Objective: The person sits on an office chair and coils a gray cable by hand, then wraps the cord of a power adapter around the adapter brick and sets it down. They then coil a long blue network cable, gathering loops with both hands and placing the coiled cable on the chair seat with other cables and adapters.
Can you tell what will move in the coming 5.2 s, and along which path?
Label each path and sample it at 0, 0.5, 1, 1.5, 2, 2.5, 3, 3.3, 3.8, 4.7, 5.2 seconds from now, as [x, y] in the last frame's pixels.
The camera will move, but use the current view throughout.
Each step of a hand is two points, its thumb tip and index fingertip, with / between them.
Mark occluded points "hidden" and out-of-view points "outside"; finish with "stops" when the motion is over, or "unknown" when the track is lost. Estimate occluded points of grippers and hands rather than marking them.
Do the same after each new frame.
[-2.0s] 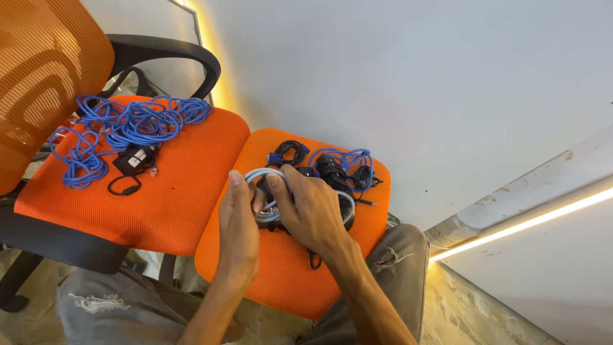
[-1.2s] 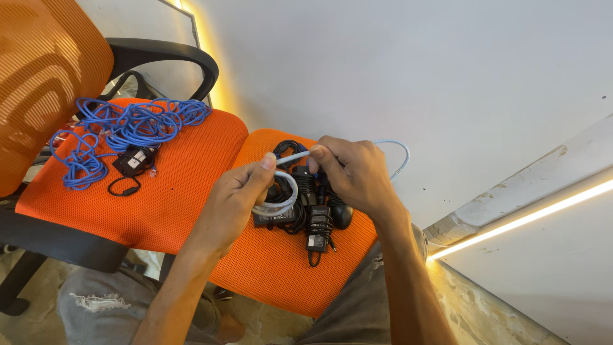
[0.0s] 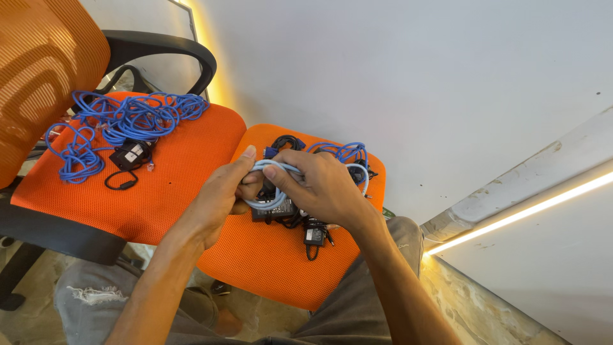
gray network cable: [268, 185] [219, 140] [265, 176] [263, 161] [266, 190] [247, 154] [256, 174] [249, 184] [241, 161] [257, 191] [258, 173]
left hand: [248, 149]/[241, 187] [168, 120]/[194, 156] [239, 144]/[233, 188] [225, 139]/[245, 179] [262, 157]/[261, 196] [209, 125]/[228, 167] [231, 145]/[245, 170] [257, 165]/[255, 186] [212, 131]/[218, 171] [257, 153]/[263, 186] [221, 143]/[241, 180]
right hand: [271, 169]/[276, 172] [284, 158]/[267, 156] [299, 145]/[289, 173] [268, 157]/[276, 177] [265, 172]/[276, 180] [278, 164]/[266, 180] [267, 176]/[271, 186] [268, 179]/[274, 192] [288, 161]/[272, 162] [270, 178]/[281, 182] [286, 165]/[265, 188]

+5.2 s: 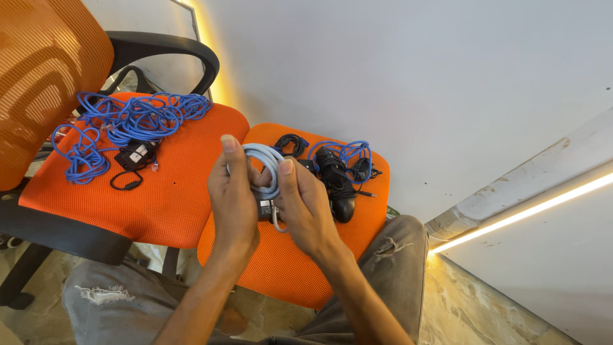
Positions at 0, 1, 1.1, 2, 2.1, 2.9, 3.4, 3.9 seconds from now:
gray network cable: [261, 171] [249, 162] [251, 169] [269, 192] [265, 190] [315, 322] outside [287, 274]
left hand: [224, 141]/[244, 178] [213, 147]/[235, 179] [210, 152]/[232, 188] [265, 151]/[271, 175] [252, 147]/[263, 169] [327, 278]/[323, 304] outside/[290, 339] [262, 242]/[278, 250]
right hand: [289, 164]/[267, 186] [251, 183]/[266, 189] [252, 191]/[269, 190] [307, 179]/[300, 195] [322, 182]/[295, 175] [346, 322]/[351, 299] outside/[322, 334] [320, 287]/[325, 262]

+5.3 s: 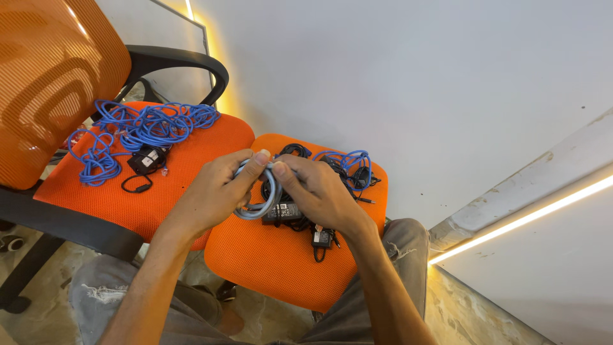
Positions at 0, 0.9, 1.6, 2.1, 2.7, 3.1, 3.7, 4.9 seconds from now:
gray network cable: [259, 190] [254, 175] [251, 166] [256, 168] [252, 174] [264, 181] [264, 182] [281, 209]
left hand: [266, 156]/[258, 185] [236, 141]/[242, 176] [236, 149]/[244, 169] [255, 161]/[265, 165] [247, 163]/[254, 172] [260, 168]/[261, 178] [260, 168]/[263, 179] [278, 183]/[278, 201]
right hand: [278, 166]/[277, 179] [281, 172]/[272, 186] [271, 184]/[271, 186] [262, 181]/[272, 174] [269, 186]/[273, 181] [269, 185]/[274, 163] [273, 179]/[263, 172] [326, 153]/[323, 149]

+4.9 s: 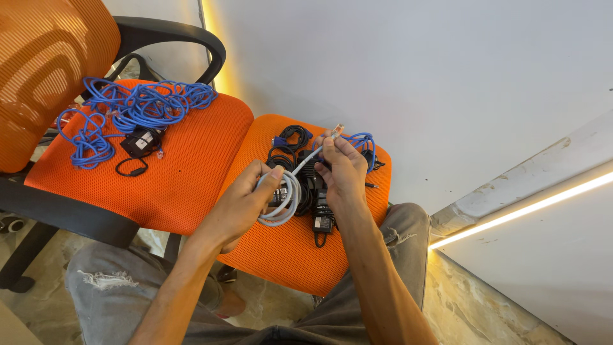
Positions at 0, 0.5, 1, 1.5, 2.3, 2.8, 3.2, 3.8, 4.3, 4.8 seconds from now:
gray network cable: [281, 196] [268, 192] [261, 183] [261, 182] [268, 179] [268, 175] [273, 182] [277, 184] [279, 187] [271, 186]
left hand: [278, 169]/[278, 188] [274, 173]/[264, 178] [258, 164]/[251, 174] [257, 156]/[256, 171] [276, 168]/[261, 175] [264, 156]/[266, 159] [274, 164]/[272, 168] [271, 160]/[285, 157] [279, 166]/[286, 169] [272, 161]/[266, 157]
right hand: [328, 138]/[325, 133] [324, 135]/[315, 135] [265, 172]/[265, 160] [263, 180]/[270, 166] [276, 176]/[281, 176] [298, 161]/[275, 158] [290, 172]/[276, 168] [304, 168]/[287, 164] [324, 146]/[317, 153] [300, 152]/[290, 134]

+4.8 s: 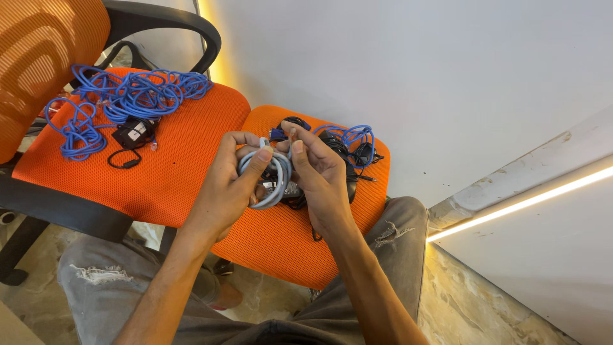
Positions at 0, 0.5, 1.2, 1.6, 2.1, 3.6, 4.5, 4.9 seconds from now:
gray network cable: [266, 177] [259, 175] [259, 177] [280, 208] [280, 211] [280, 189] [260, 201] [256, 192]
left hand: [267, 152]/[261, 148] [266, 149]/[261, 145] [268, 153]/[267, 152] [293, 184]/[305, 176] [294, 183]/[308, 162] [271, 172]/[273, 159] [256, 170]/[250, 169] [237, 148]/[231, 147]
right hand: [296, 143]/[286, 125] [286, 154]/[274, 149] [283, 165]/[287, 169] [285, 179]/[281, 173] [279, 182]/[267, 189] [286, 159]/[281, 165] [258, 158]/[246, 155] [260, 144]/[257, 169]

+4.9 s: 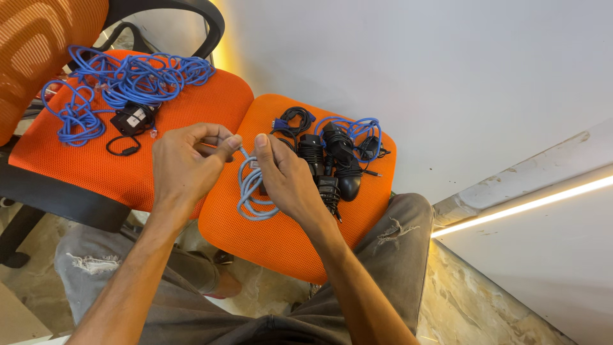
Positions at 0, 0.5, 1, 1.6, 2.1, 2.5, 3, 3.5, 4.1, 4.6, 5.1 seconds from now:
gray network cable: [257, 188] [257, 186] [253, 203] [245, 200] [259, 189] [265, 173] [260, 173] [275, 174] [297, 150] [309, 142] [307, 142]
left hand: [238, 142]/[231, 140] [247, 135]/[265, 144] [238, 147]/[254, 162] [231, 138]/[245, 152] [231, 148]/[245, 148] [257, 165]/[260, 142] [252, 157]/[263, 160] [281, 178]/[272, 154] [292, 146]/[293, 136] [300, 137]/[300, 129] [304, 135]/[303, 130]
right hand: [261, 138]/[258, 163] [260, 144]/[255, 156] [243, 160]/[256, 173] [237, 168]/[247, 165] [261, 158]/[261, 157] [271, 149]/[264, 150] [274, 149]/[263, 154] [293, 154]/[283, 156] [306, 146]/[312, 132] [319, 135]/[325, 124] [315, 143]/[324, 130]

